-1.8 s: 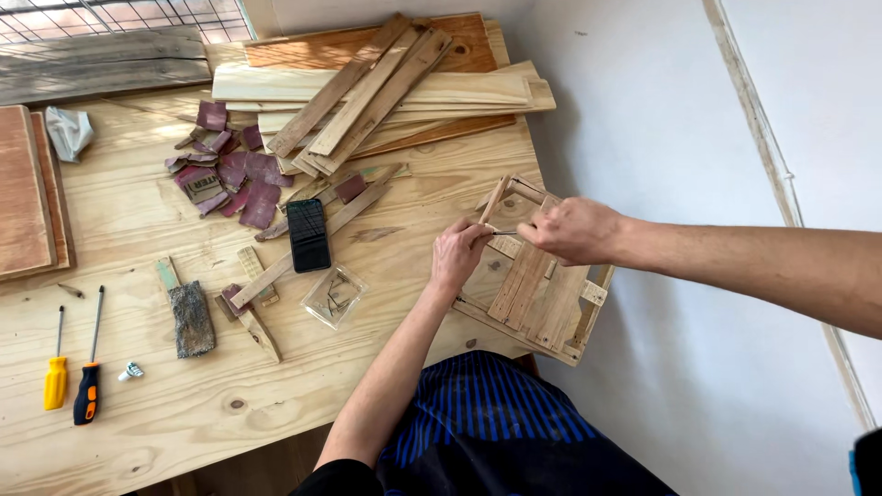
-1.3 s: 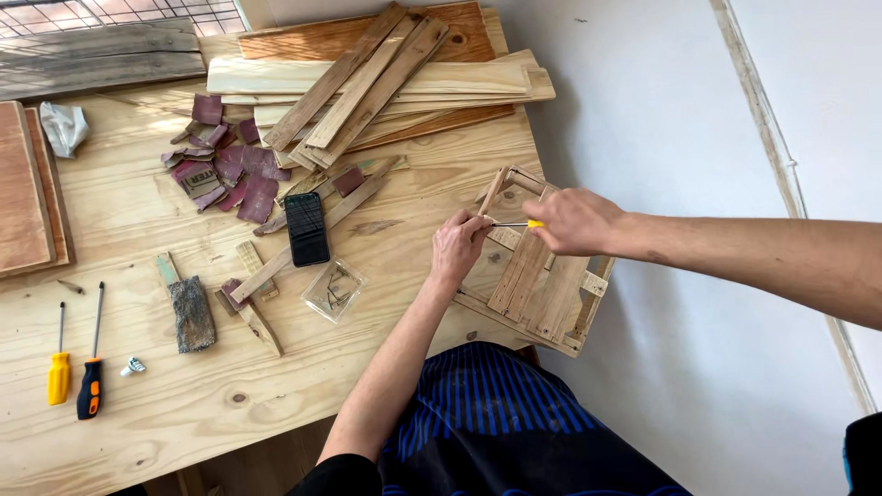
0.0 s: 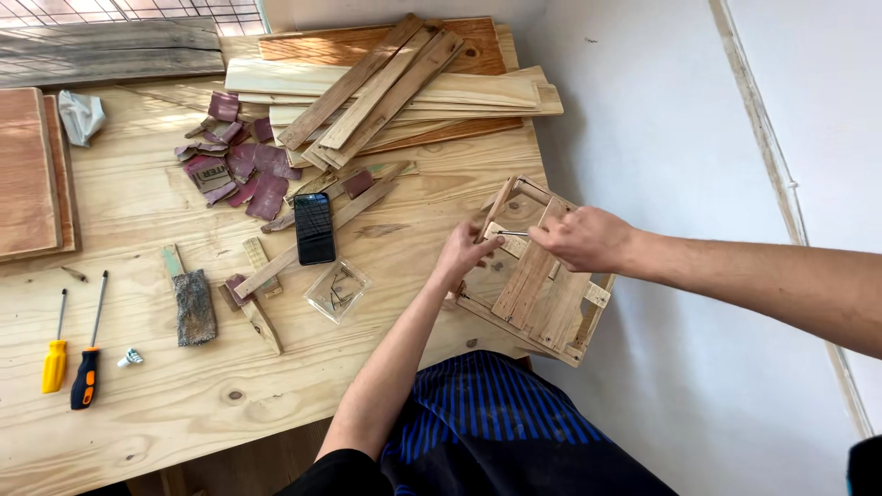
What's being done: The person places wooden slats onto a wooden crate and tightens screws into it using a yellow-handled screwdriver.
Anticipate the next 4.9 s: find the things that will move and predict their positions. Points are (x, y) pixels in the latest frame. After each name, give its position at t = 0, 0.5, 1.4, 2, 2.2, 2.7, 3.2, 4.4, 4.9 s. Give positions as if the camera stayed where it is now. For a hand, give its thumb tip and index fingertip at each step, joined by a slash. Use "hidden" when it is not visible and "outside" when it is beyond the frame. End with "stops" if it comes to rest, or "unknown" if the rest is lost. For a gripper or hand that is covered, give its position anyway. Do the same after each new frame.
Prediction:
right hand: (558, 246)/(551, 240) (567, 241)/(547, 235) (573, 241)/(555, 239) (568, 240)/(549, 237) (539, 241)/(545, 234) (539, 232)/(543, 231) (538, 233)/(540, 228) (557, 241)/(545, 241) (564, 246)/(547, 244)

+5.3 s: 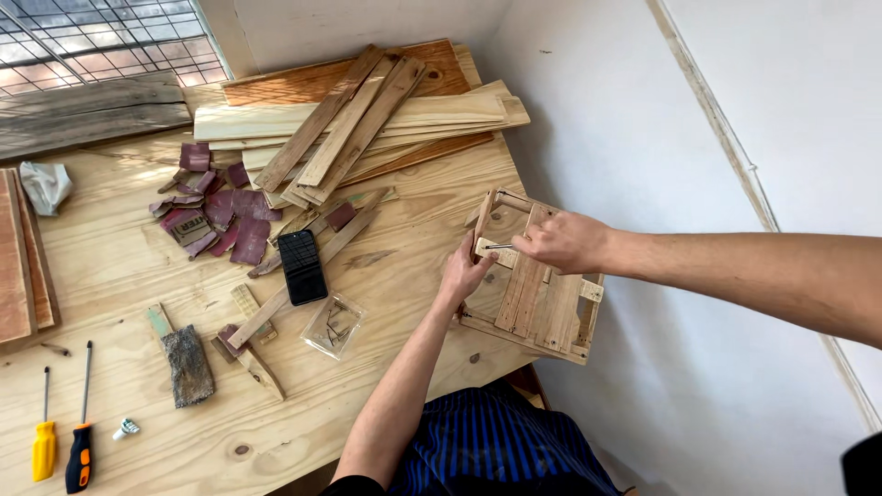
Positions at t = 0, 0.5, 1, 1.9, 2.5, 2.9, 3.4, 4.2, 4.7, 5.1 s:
yellow-handled screwdriver: (513, 247) (522, 246) (570, 292) (543, 306) (543, 314) (543, 309) (535, 317) (542, 310) (540, 309) (534, 307)
wooden crate: (533, 281) (533, 279) (500, 255) (529, 259) (526, 260) (527, 255) stops
left hand: (496, 255)/(479, 229) (500, 254)/(482, 234) (517, 258)/(511, 224) (533, 272)/(511, 250) (531, 274)/(511, 254) (532, 271)/(510, 251) (531, 276)/(509, 257) (527, 275)/(512, 258) (531, 272)/(512, 254) (523, 272)/(506, 256)
right hand: (550, 249)/(532, 247) (534, 254)/(532, 241) (571, 307)/(581, 292) (538, 313)/(543, 315) (542, 321)/(539, 335) (538, 320)/(544, 313) (540, 322)/(528, 339) (541, 320)/(544, 320) (544, 316)/(534, 324) (534, 317)/(533, 320)

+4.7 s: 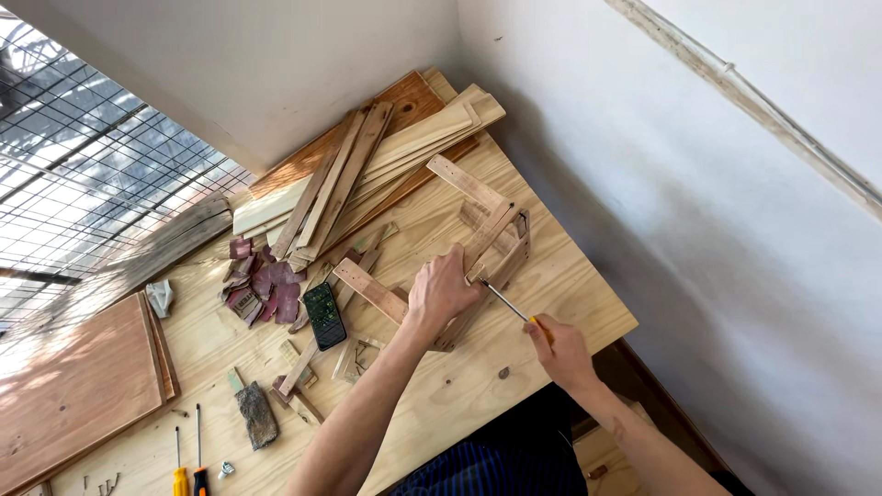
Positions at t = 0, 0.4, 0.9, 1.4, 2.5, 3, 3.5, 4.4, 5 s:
right hand: (525, 325)/(526, 335) (520, 327)/(527, 329) (518, 325)/(533, 342) (531, 317)/(522, 346) (524, 326)/(539, 321) (527, 321)/(542, 327) (527, 315)/(541, 335) (523, 322)/(540, 335) (530, 306)/(542, 340)

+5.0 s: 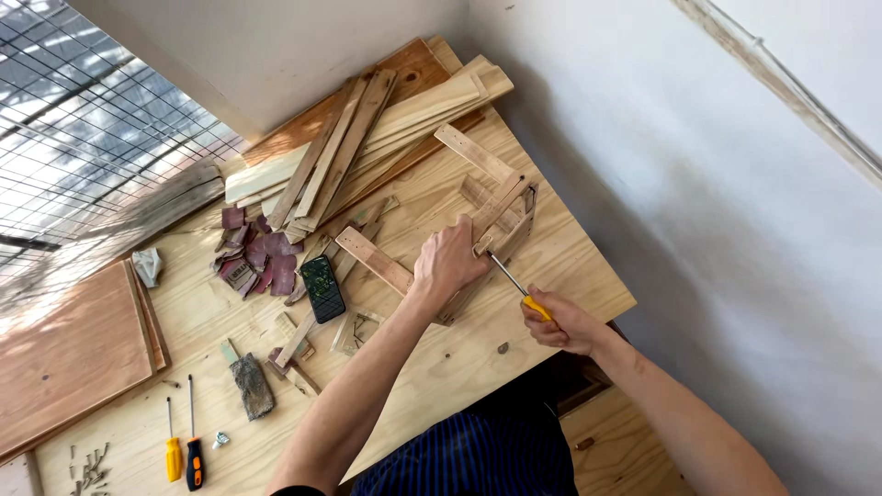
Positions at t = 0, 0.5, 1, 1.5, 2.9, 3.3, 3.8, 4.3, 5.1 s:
right hand: (529, 283)/(540, 317) (526, 291)/(537, 322) (525, 290)/(531, 324) (528, 285)/(534, 319) (519, 297)/(530, 320) (520, 298)/(526, 312) (523, 292)/(525, 322) (523, 287)/(526, 323) (526, 284)/(526, 321)

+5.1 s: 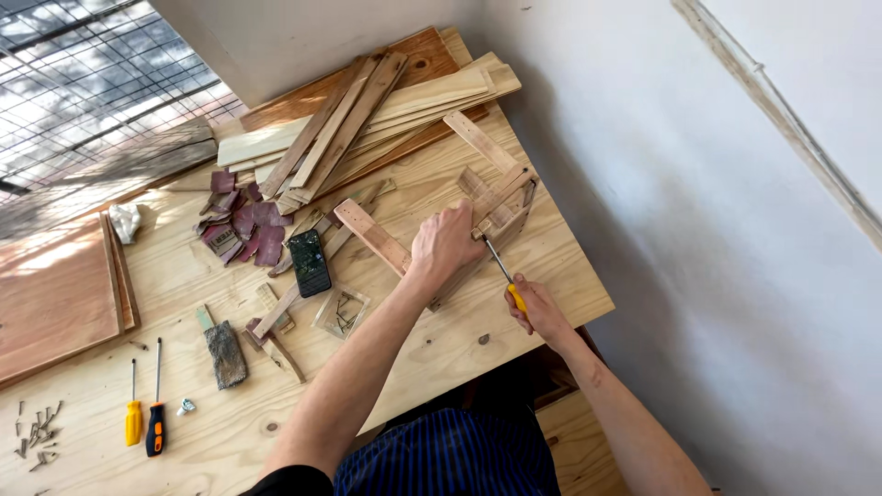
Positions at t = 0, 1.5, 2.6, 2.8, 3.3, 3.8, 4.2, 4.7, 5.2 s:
yellow-handled screwdriver: (509, 280) (548, 231) (535, 296) (426, 323) (370, 345) (361, 327) (358, 366) stops
wooden crate: (481, 220) (462, 255) (450, 253) (450, 253) (460, 255) (465, 253) (456, 255) (462, 255) (482, 240)
left hand: (484, 243)/(464, 225) (449, 257)/(381, 217) (415, 299)/(383, 278) (435, 319)/(445, 317) (373, 354)/(374, 361) (374, 324)/(374, 329) (459, 298)/(398, 255) (462, 306)/(401, 253) (405, 308)/(402, 289)
right hand: (516, 270)/(511, 306) (501, 253)/(555, 249) (538, 303)/(527, 319) (431, 347)/(429, 340) (490, 285)/(535, 259) (490, 284)/(530, 272) (483, 283)/(525, 273) (486, 282)/(526, 275) (508, 266)/(545, 249)

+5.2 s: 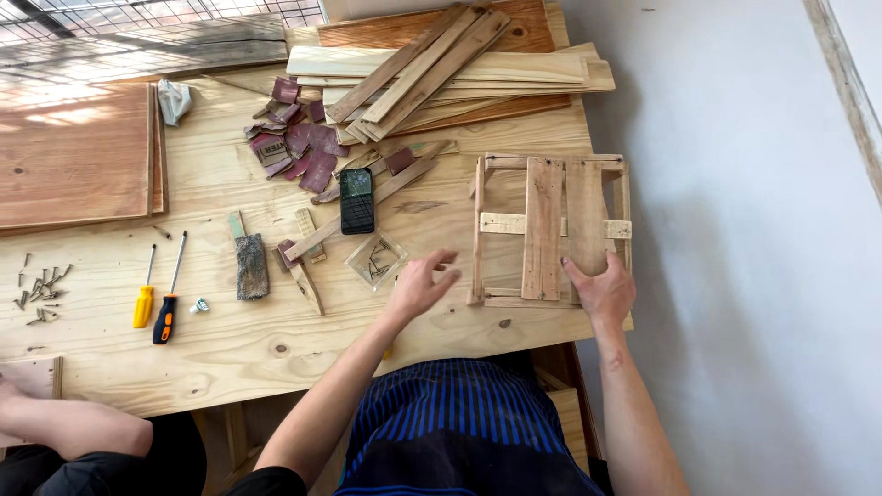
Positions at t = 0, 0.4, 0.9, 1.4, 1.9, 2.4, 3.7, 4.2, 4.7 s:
black smartphone: (357, 201) (355, 193) (379, 211) stops
short thin wooden slat: (336, 192) (336, 192) (336, 192) (359, 171) (344, 192) (547, 216) (526, 224) (534, 229) (532, 230)
left hand: (460, 273)/(457, 253) (378, 217)/(334, 196) (391, 232)/(358, 210) (343, 204)/(340, 188) (340, 230)/(327, 238) (504, 233)/(499, 235) (513, 256)/(506, 222) (521, 257)/(516, 214) (520, 255)/(515, 211)
right hand: (566, 262)/(603, 256) (570, 258)/(607, 254) (571, 259)/(606, 256) (574, 257)/(609, 254) (576, 254)/(611, 252) (589, 247)/(610, 248) (598, 250)/(611, 249) stops

